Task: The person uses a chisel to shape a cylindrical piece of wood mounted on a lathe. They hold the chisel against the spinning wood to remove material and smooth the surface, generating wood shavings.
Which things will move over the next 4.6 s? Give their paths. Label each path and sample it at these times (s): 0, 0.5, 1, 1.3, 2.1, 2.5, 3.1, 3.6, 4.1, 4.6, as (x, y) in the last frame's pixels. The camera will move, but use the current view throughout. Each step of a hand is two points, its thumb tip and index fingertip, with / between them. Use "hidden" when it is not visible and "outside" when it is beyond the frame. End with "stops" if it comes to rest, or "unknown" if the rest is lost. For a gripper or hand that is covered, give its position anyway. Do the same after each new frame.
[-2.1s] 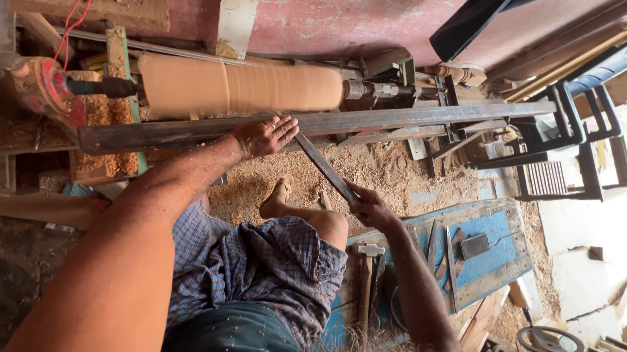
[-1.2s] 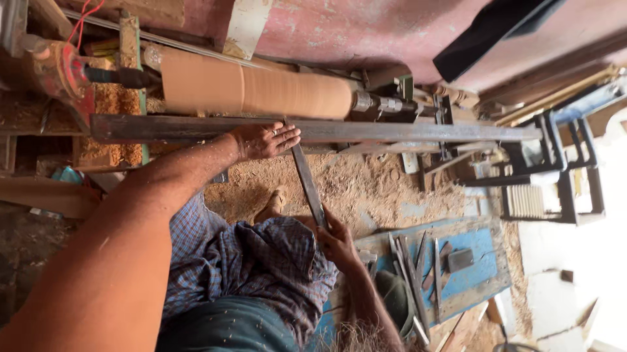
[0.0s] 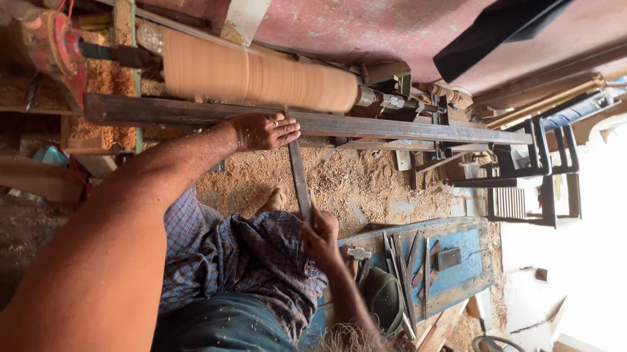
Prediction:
long flat steel chisel: (300, 179) (306, 174) (285, 176) (301, 172) (285, 173) (304, 165) (274, 173) (292, 167) (274, 173) (288, 170)
left hand: (280, 131)/(296, 131) (281, 127)/(293, 128) (270, 129)/(291, 126) (273, 131)/(290, 123) (269, 120)/(292, 119) (271, 122)/(291, 117) (250, 114)/(283, 119) (250, 121)/(279, 116) (251, 122)/(279, 118) (255, 122)/(279, 115)
right hand: (304, 222)/(303, 205) (320, 221)/(321, 201) (279, 224)/(290, 200) (310, 219)/(311, 195) (280, 219)/(293, 196) (318, 212)/(317, 188) (268, 221)/(281, 198) (307, 214)/(310, 191) (267, 227)/(277, 202) (298, 221)/(302, 197)

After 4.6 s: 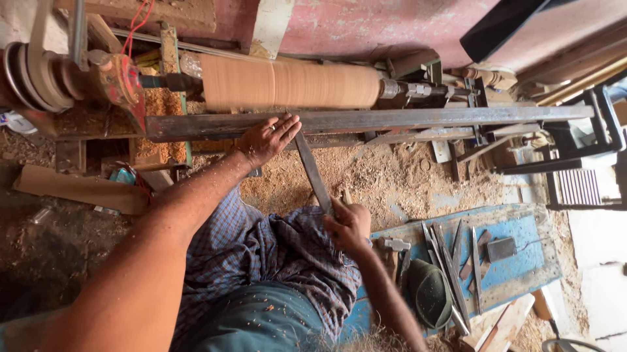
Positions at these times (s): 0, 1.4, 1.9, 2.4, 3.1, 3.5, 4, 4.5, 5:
long flat steel chisel: (312, 170) (306, 173) (313, 168) (313, 180) (351, 174) (360, 168) (362, 167) (334, 174) (356, 173)
left hand: (277, 128)/(298, 120) (281, 135)/(296, 130) (279, 133)/(296, 126) (291, 140)/(324, 135) (328, 131)/(351, 130) (329, 130)/(351, 128) (331, 131)/(350, 126) (324, 129)/(348, 132) (329, 131)/(350, 129)
right hand: (326, 217)/(327, 195) (318, 221)/(318, 199) (332, 210)/(331, 190) (304, 226)/(319, 206) (355, 219)/(360, 199) (374, 212)/(373, 194) (377, 211)/(374, 190) (325, 220)/(338, 201) (365, 218)/(367, 198)

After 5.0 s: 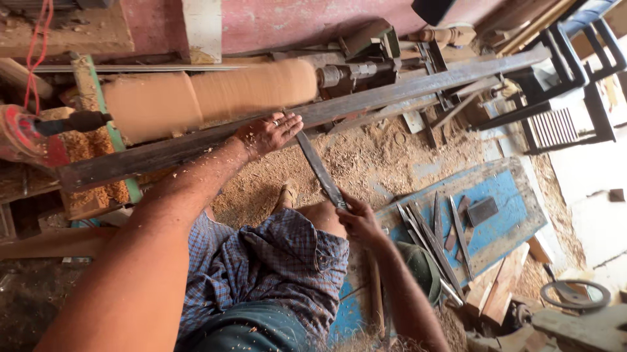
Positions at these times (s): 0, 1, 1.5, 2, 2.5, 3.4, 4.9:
long flat steel chisel: (317, 167) (308, 174) (315, 168) (325, 161) (329, 150) (296, 180) (305, 180)
left hand: (279, 131)/(300, 123) (273, 129)/(298, 123) (278, 132)/(298, 124) (280, 130)/(297, 122) (279, 126)/(291, 117) (277, 127)/(292, 120) (262, 138)/(276, 132)
right hand: (337, 211)/(336, 189) (317, 221)/(321, 196) (335, 212)/(333, 189) (356, 193)/(347, 174) (364, 183)/(354, 163) (307, 217)/(308, 200) (330, 219)/(327, 197)

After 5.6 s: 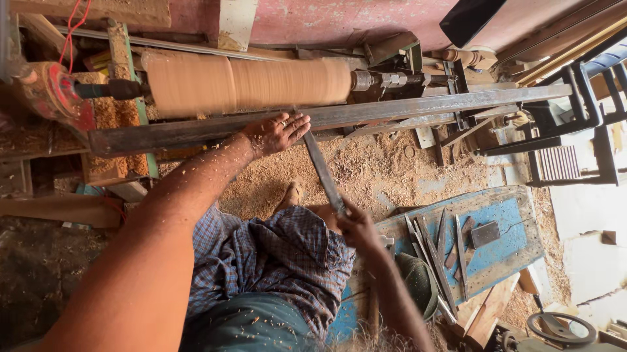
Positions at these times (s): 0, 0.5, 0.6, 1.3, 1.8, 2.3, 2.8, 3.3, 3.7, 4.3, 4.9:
long flat steel chisel: (321, 170) (315, 174) (321, 173) (314, 177) (296, 173) (307, 174) (305, 172) (298, 182) (313, 174) (301, 180) (318, 171)
left hand: (288, 133)/(306, 124) (283, 130)/(306, 125) (284, 133)/(305, 125) (302, 188)/(311, 173) (298, 263)/(306, 244) (290, 272)/(296, 253) (257, 243)/(259, 220) (266, 145)/(300, 135) (281, 140)/(299, 130) (278, 136)/(300, 131) (277, 134)/(300, 129)
right hand: (339, 220)/(340, 197) (326, 219)/(327, 199) (337, 217)/(336, 196) (331, 225)/(335, 205) (299, 226)/(307, 202) (307, 225)/(316, 201) (303, 226)/(315, 201) (298, 229)/(310, 204) (326, 219)/(327, 195) (304, 229)/(312, 205) (338, 218)/(336, 193)

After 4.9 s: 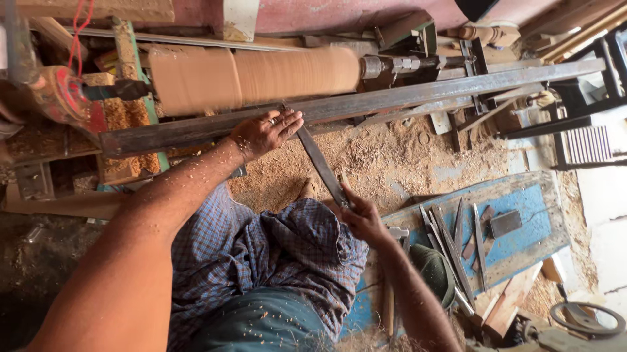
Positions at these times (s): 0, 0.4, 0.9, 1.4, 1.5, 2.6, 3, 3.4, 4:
long flat steel chisel: (320, 164) (325, 161) (297, 174) (323, 160) (325, 156) (308, 166) (291, 175) (289, 174) (291, 168)
left hand: (277, 128)/(300, 121) (279, 128)/(299, 120) (277, 128)/(299, 119) (276, 126)/(296, 117) (277, 127)/(296, 116) (259, 137)/(280, 122) (261, 136)/(280, 121) (258, 140)/(275, 120) (259, 142)/(268, 117)
right hand: (343, 211)/(340, 187) (351, 203)/(348, 179) (299, 225)/(309, 200) (349, 202)/(345, 177) (355, 196)/(349, 172) (337, 206)/(332, 182) (306, 220)/(307, 194) (301, 221)/(302, 196) (314, 210)/(314, 188)

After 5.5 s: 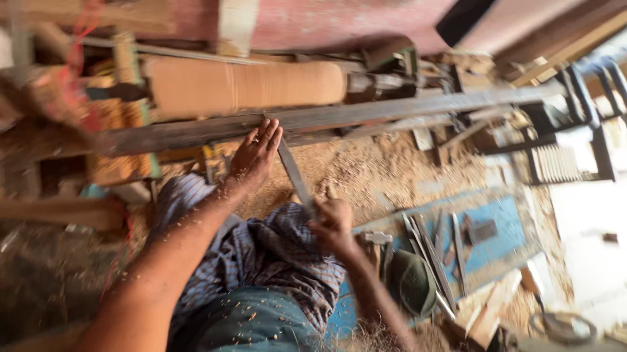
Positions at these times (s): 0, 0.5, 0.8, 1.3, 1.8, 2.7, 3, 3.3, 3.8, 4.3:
long flat steel chisel: (293, 173) (331, 176) (342, 170) (351, 163) (331, 176) (330, 182) (333, 181) (340, 178) (342, 175) (324, 183)
left hand: (265, 150)/(281, 127) (303, 129)/(331, 129) (308, 132)/(330, 128) (307, 132)/(328, 126) (310, 136)/(328, 130) (310, 137)/(335, 137) stops
right hand: (312, 222)/(315, 199) (334, 221)/(341, 200) (354, 215)/(355, 193) (374, 201)/(368, 181) (334, 223)/(340, 205) (330, 229)/(340, 209) (338, 226)/(345, 205) (353, 221)/(354, 200) (359, 218)/(358, 199) (320, 230)/(331, 210)

